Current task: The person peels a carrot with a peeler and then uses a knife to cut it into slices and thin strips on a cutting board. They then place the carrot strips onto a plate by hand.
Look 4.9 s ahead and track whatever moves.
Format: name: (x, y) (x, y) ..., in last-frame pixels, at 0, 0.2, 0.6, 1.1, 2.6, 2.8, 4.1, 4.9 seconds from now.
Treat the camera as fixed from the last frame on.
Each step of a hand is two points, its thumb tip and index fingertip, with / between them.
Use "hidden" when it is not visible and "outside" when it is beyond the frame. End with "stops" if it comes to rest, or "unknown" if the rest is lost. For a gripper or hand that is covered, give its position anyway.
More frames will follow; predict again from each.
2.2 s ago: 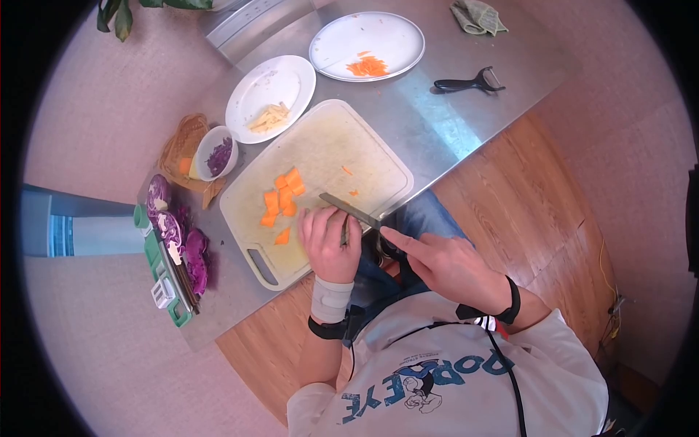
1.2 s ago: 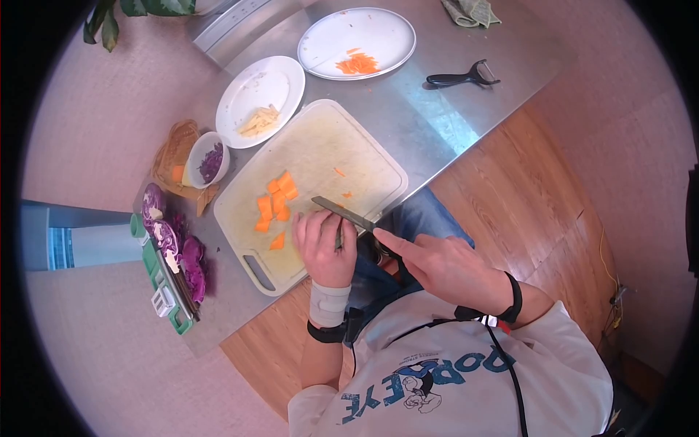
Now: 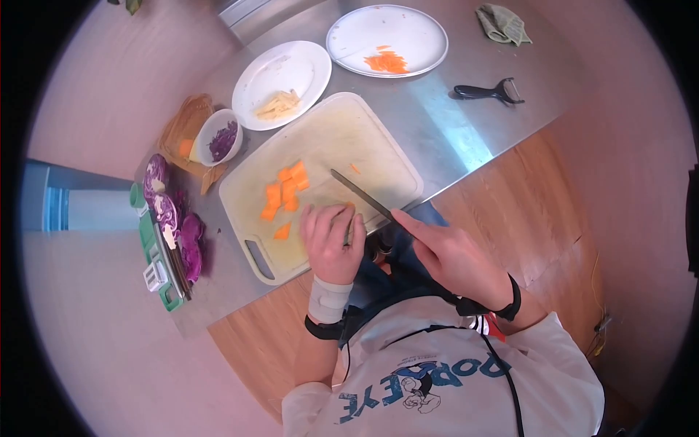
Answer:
black-handled knife: (381, 210) (384, 207) (380, 215) (375, 227) (366, 225) stops
right hand: (419, 247)/(396, 210) (421, 241)/(399, 204) (418, 249)/(394, 213) (413, 268)/(393, 235) (402, 265)/(380, 233) (407, 265)/(383, 233) (412, 268)/(386, 231) (411, 276)/(385, 232)

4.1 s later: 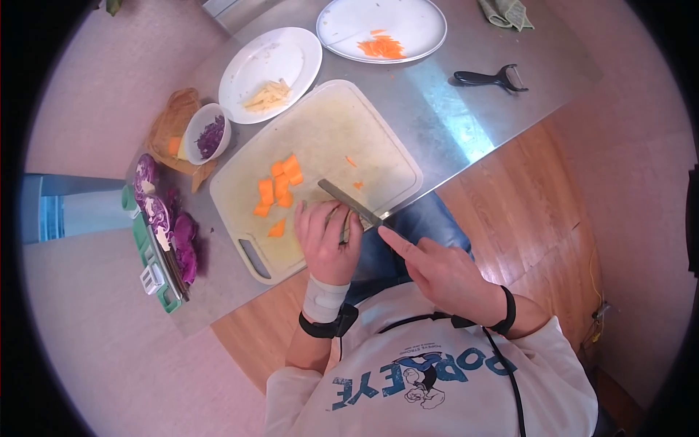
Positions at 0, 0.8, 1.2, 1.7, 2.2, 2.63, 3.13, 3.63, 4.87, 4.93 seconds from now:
black-handled knife: (369, 216) (367, 221) (364, 218) (369, 208) (377, 201) (370, 218) (367, 222) (366, 222) (371, 213) (369, 217)
right hand: (413, 266)/(385, 229) (412, 274)/(384, 230) (410, 270)/(381, 227) (408, 256)/(384, 212) (412, 247)/(391, 203) (411, 263)/(385, 224) (411, 268)/(384, 232) (411, 270)/(382, 232) (408, 257)/(386, 216) (409, 261)/(385, 221)

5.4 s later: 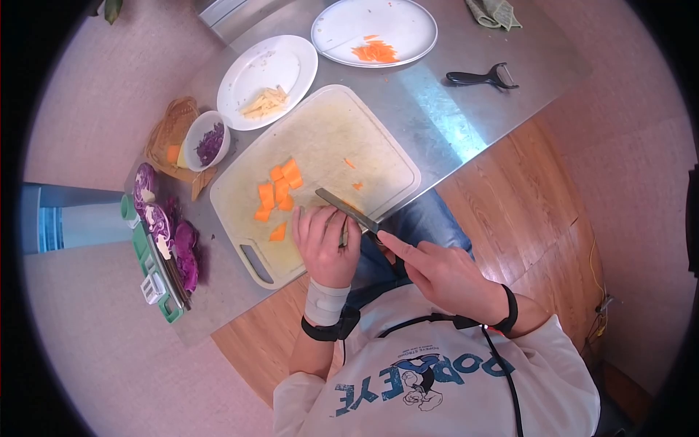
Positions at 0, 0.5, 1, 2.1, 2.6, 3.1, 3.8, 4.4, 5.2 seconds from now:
black-handled knife: (367, 223) (367, 222) (361, 220) (367, 211) (366, 218) (365, 223) (364, 222) (357, 215) (369, 208)
right hand: (412, 266)/(384, 232) (415, 268)/(384, 232) (407, 265)/(378, 227) (410, 254)/(385, 218) (411, 261)/(382, 227) (411, 266)/(382, 231) (408, 270)/(382, 231) (402, 258)/(376, 222) (408, 251)/(385, 213)

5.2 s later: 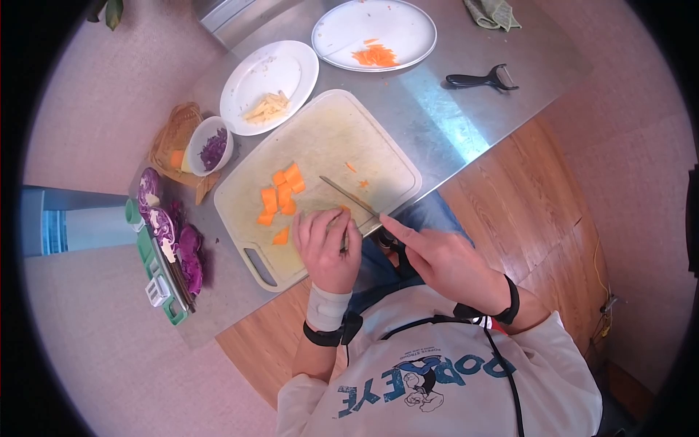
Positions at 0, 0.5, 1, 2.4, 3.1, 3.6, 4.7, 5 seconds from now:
black-handled knife: (370, 211) (366, 225) (366, 226) (366, 216) (365, 227) (365, 227) (376, 202) (364, 224)
right hand: (409, 253)/(386, 216) (411, 267)/(383, 234) (412, 270)/(385, 235) (409, 258)/(382, 224) (411, 270)/(382, 236) (412, 269)/(384, 234) (412, 245)/(390, 206) (410, 266)/(382, 231)

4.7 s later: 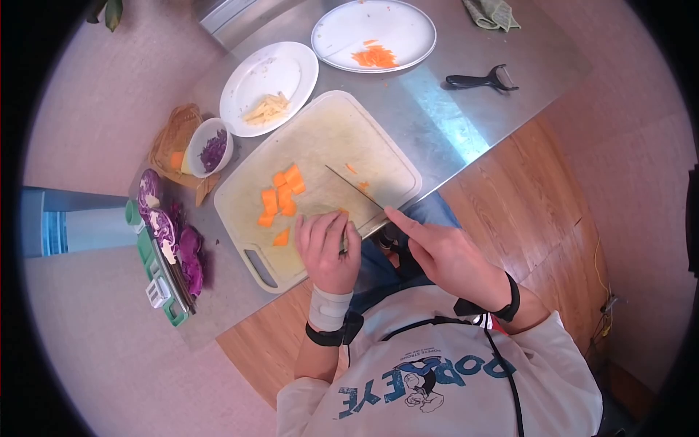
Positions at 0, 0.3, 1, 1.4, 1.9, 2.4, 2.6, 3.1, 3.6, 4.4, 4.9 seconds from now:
black-handled knife: (376, 203) (364, 225) (364, 229) (358, 225) (359, 219) (369, 210) (366, 216) (363, 227) (364, 228) (367, 203) (370, 209)
right hand: (412, 246)/(390, 207) (410, 267)/(382, 233) (412, 270)/(383, 236) (404, 268)/(376, 233) (404, 259)/(376, 224) (412, 251)/(386, 215) (411, 256)/(382, 225) (410, 267)/(381, 236) (410, 268)/(382, 237) (407, 245)/(380, 210) (410, 251)/(386, 215)

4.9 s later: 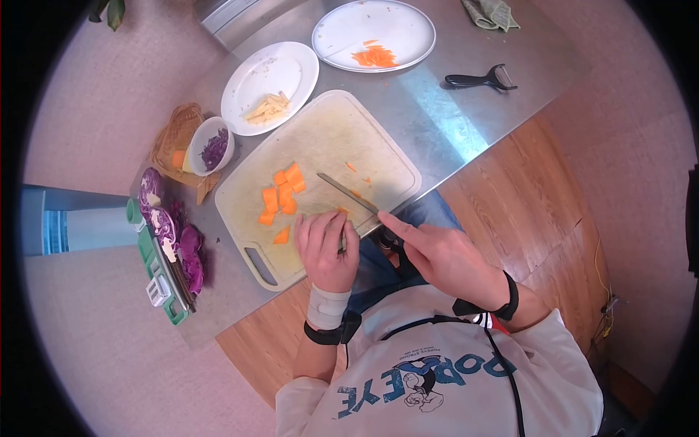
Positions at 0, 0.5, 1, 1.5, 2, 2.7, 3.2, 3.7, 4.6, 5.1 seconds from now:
black-handled knife: (369, 206) (360, 223) (360, 225) (353, 220) (364, 213) (359, 224) (359, 224) (358, 224) (373, 205) (375, 204)
left hand: (346, 224)/(344, 214) (346, 224)/(343, 217) (345, 225)/(341, 217) (345, 225)/(341, 218) (344, 225)/(342, 215) (345, 225)/(341, 217) (345, 225)/(341, 217) (345, 225)/(341, 218) (347, 224)/(343, 211) (330, 223)/(328, 213)
right hand: (409, 248)/(385, 212) (407, 262)/(377, 230) (406, 266)/(377, 230) (398, 260)/(369, 225) (407, 252)/(382, 216) (408, 259)/(376, 228) (407, 260)/(376, 230) (405, 263)/(375, 232) (410, 237)/(381, 201) (411, 232)/(382, 199)

